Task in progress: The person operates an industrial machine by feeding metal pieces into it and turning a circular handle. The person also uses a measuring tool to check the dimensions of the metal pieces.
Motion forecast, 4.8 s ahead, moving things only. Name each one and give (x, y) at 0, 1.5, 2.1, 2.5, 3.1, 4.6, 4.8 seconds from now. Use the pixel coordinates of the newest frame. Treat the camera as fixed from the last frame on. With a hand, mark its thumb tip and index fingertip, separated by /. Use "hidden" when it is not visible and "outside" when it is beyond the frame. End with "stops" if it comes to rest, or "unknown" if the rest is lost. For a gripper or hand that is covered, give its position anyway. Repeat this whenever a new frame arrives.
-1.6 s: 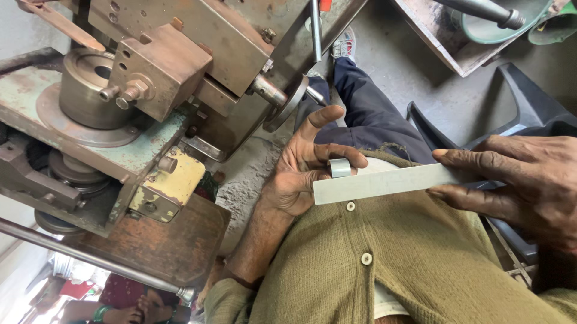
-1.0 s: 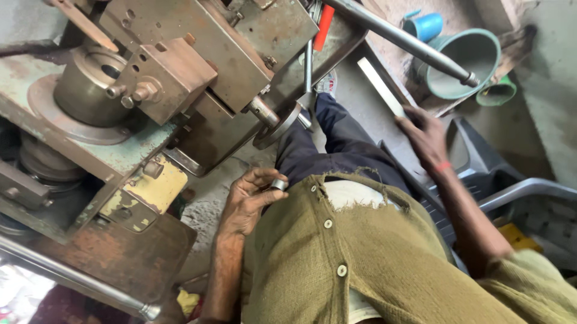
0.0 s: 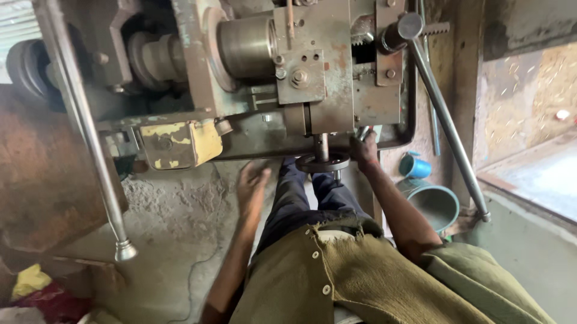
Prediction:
long steel lever with knob end: (83, 126) outside outside outside outside outside outside
black handwheel with crank handle: (323, 163) (323, 163) (323, 163) (323, 163) (323, 163) (291, 138) (295, 140)
left hand: (267, 169)/(253, 159) (150, 186)/(155, 187) (149, 185)/(154, 187) (122, 190)/(134, 185) (84, 225)/(107, 210) (92, 206)/(86, 203) (82, 209)/(83, 204)
right hand: (351, 132)/(367, 126) outside outside (390, 119)/(393, 117) (378, 114)/(381, 123) (309, 142)/(317, 150) (310, 144)/(317, 154)

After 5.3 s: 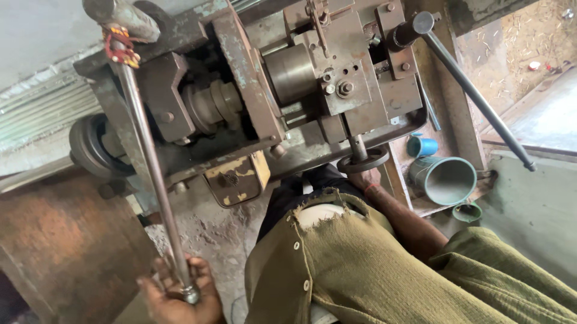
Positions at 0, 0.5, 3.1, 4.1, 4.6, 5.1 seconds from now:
long steel lever with knob end: (156, 178) (148, 172) hidden (113, 175) stops
black handwheel with crank handle: (363, 160) (358, 155) (363, 158) (362, 154) (362, 151) (361, 147)
left hand: (135, 286)/(158, 263) (141, 287)/(129, 277) unknown
right hand: (342, 162)/(348, 163) (339, 160)/(345, 161) (345, 176)/(346, 180) (379, 157)/(379, 154) (362, 162)/(358, 177) (393, 144)/(370, 167)

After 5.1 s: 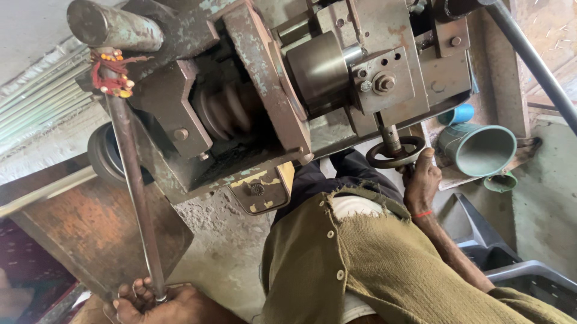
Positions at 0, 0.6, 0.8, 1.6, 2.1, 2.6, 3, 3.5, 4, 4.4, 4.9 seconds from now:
long steel lever with knob end: (136, 192) (136, 192) (136, 192) (132, 190) (147, 186) (133, 190) (138, 192) (138, 188) (133, 191) (135, 189) (131, 191)
left hand: (116, 305)/(112, 301) (117, 305)/(110, 302) (117, 306)/(111, 303) (112, 305)/(115, 296) (164, 277)/(141, 296) (141, 288)/(117, 302) (138, 286)/(117, 301) (121, 304)/(112, 297) (127, 311)/(118, 300) (123, 302)/(109, 299) (119, 306)/(118, 294)
right hand: (434, 153)/(403, 170) (446, 143)/(414, 167) (448, 141)/(417, 165) (409, 159)/(404, 161) (410, 155)/(417, 139) (377, 165)/(376, 166) (379, 172)/(376, 169) (435, 148)/(408, 167) (444, 142)/(416, 165) (447, 138)/(420, 165) (383, 154)/(383, 151)

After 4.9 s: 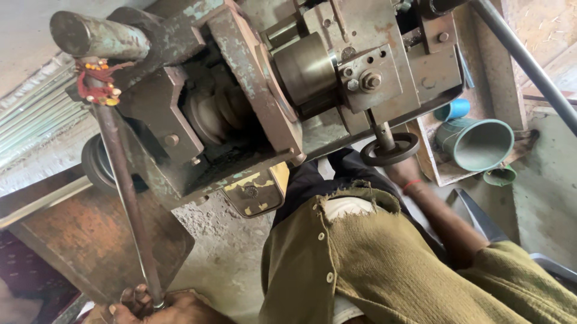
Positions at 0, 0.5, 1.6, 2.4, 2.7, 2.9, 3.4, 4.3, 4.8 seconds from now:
long steel lever with knob end: (129, 198) (134, 202) (145, 208) (153, 194) (148, 191) (149, 189) (148, 192) (146, 190) (167, 209)
black handwheel with crank handle: (389, 149) (384, 151) (384, 167) (381, 146) (381, 146) (381, 143) (382, 158) stops
left hand: (119, 312)/(118, 300) (165, 293)/(140, 305) (180, 300)/(160, 311) (174, 295)/(161, 288) (171, 294)/(155, 287) (168, 291)/(156, 285) (177, 294)/(167, 286) (180, 296)/(166, 289) (329, 262)/(307, 249)
right hand: (378, 153)/(379, 150) (392, 151)/(401, 141) unknown

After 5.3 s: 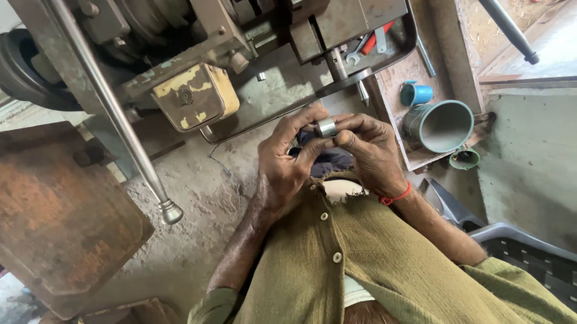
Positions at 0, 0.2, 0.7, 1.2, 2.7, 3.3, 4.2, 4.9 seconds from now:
steel ruler: hidden hidden hidden hidden (423, 85) (443, 91) (455, 97) (448, 110)
small shiny metal sleeve: (326, 128) (325, 130) (305, 111) (322, 120) (369, 70) (369, 72) (378, 83) (382, 87)
left hand: (329, 142)/(317, 105) (327, 143)/(303, 96) (311, 115)/(317, 104) (331, 128)/(321, 109) (365, 68)/(367, 61) (362, 75)/(364, 61) (369, 88)/(372, 73) (374, 92)/(380, 82)
right hand: (343, 134)/(338, 123) (394, 122)/(377, 115) (410, 145)/(403, 147) (374, 31)/(381, 21) (428, 110)/(436, 99) (441, 106)/(445, 77) (440, 113)/(442, 88) (431, 123)/(434, 99)

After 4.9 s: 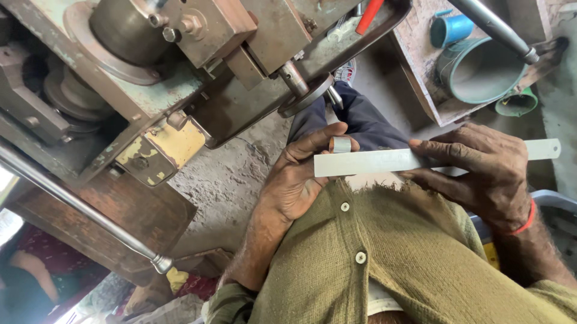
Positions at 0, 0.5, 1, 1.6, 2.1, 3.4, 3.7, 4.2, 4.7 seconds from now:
steel ruler: (435, 157) (433, 172) (433, 177) (432, 177) (431, 178) (430, 179) (430, 180) (428, 180) (426, 177)
small shiny metal sleeve: (341, 145) (346, 150) (347, 155) (347, 156) (346, 156) (342, 158) (343, 158) (342, 157) (338, 157)
left hand: (327, 161)/(341, 130) (328, 159)/(346, 138) (329, 162)/(347, 141) (331, 161)/(348, 144) (329, 161)/(346, 145) (325, 163)/(341, 145) stops
right hand: (411, 175)/(416, 142) (410, 185)/(419, 154) (414, 191)/(422, 161) (412, 190)/(423, 159) (413, 192)/(420, 163) (410, 194)/(418, 165) (411, 195)/(418, 165) (410, 195)/(417, 164) (407, 192)/(413, 163)

